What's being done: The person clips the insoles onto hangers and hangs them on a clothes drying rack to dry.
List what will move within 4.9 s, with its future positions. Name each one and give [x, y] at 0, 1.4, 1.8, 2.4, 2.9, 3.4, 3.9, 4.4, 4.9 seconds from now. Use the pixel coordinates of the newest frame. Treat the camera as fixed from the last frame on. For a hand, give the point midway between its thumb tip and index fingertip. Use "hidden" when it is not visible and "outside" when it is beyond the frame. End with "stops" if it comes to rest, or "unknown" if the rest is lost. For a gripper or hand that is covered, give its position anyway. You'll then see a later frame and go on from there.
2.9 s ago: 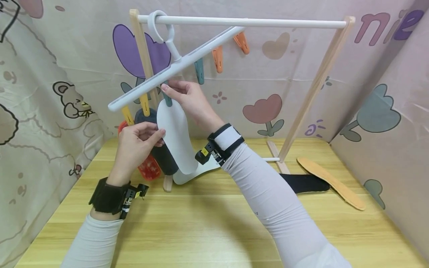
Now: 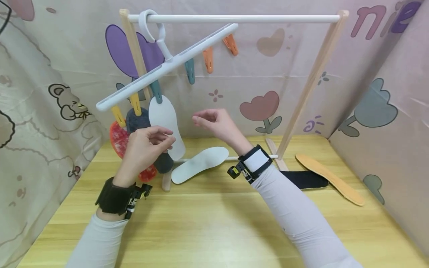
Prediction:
left hand: [175, 138] [202, 143] [203, 143] [202, 146] [201, 148] [200, 151] [202, 154] stops
right hand: [196, 118] [219, 153] [222, 159] [223, 165] [223, 169] [222, 170] [222, 170] [222, 169] [224, 167]

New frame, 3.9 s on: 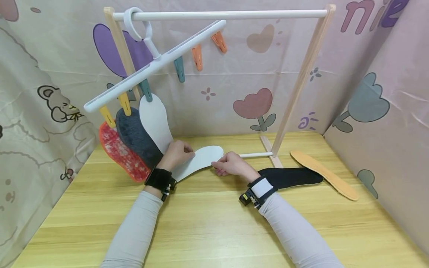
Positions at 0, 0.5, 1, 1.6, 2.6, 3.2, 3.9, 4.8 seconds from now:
textured off-white insole: [196, 161] [197, 162] [199, 163] [202, 166] [203, 165] [204, 163] [204, 160] [202, 152]
right hand: [216, 169] [216, 168] [218, 166] [219, 161] [219, 156] [219, 152] [218, 148] [216, 141]

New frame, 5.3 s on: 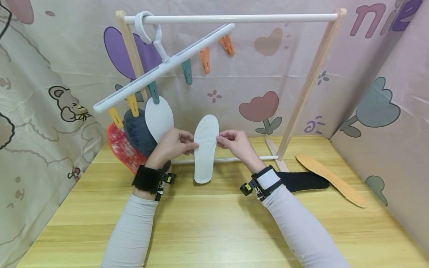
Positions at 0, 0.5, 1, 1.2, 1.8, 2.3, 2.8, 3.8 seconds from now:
textured off-white insole: [205, 149] [205, 146] [205, 144] [204, 142] [201, 138] [199, 135] [196, 131] [194, 130]
left hand: [199, 146] [199, 143] [198, 140] [198, 139] [195, 135] [192, 133] [189, 129] [187, 127]
right hand: [219, 137] [218, 135] [217, 131] [217, 130] [214, 125] [212, 121] [209, 109] [188, 58]

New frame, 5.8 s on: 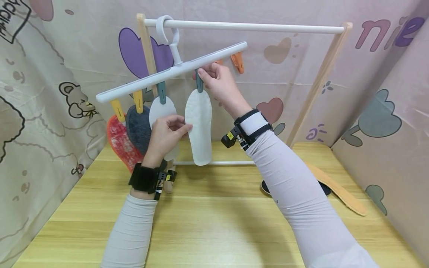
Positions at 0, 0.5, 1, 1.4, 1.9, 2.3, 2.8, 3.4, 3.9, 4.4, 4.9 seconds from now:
textured off-white insole: [199, 127] [198, 125] [198, 124] [197, 124] [198, 125] [198, 124] [198, 120] [200, 121] [200, 120] [202, 118] [201, 114]
right hand: [200, 68] [200, 69] [199, 70] [199, 71] [198, 74] [199, 74] [201, 81] [208, 91] [212, 99] [217, 104] [223, 111]

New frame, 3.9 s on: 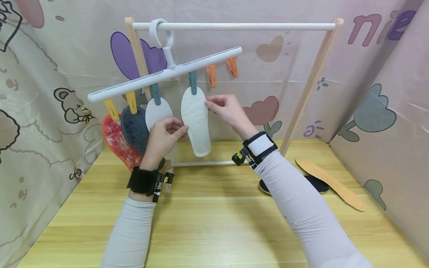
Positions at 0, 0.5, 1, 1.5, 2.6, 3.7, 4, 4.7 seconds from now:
left hand: [188, 127] [190, 130] [194, 131] [207, 140] [234, 154] [260, 164] [266, 169] [284, 176]
right hand: [206, 100] [211, 104] [218, 111] [228, 121] [259, 140] [291, 154] [303, 158] [329, 167]

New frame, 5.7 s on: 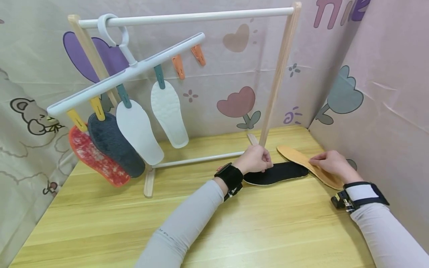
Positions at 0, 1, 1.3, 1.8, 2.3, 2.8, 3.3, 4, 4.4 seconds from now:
orange insole: [310, 166] [305, 170] [302, 171] [296, 173] [288, 174] [280, 170] [274, 165] [276, 159] [277, 155]
black insole: [276, 173] [271, 183] [269, 186] [265, 188] stops
left hand: [277, 168] [284, 165] [284, 163] [284, 159] [277, 162] [272, 161] [269, 157] stops
right hand: [319, 161] [306, 164] [301, 164] [293, 165] [287, 165] [292, 159] [298, 168] [295, 163] [295, 156]

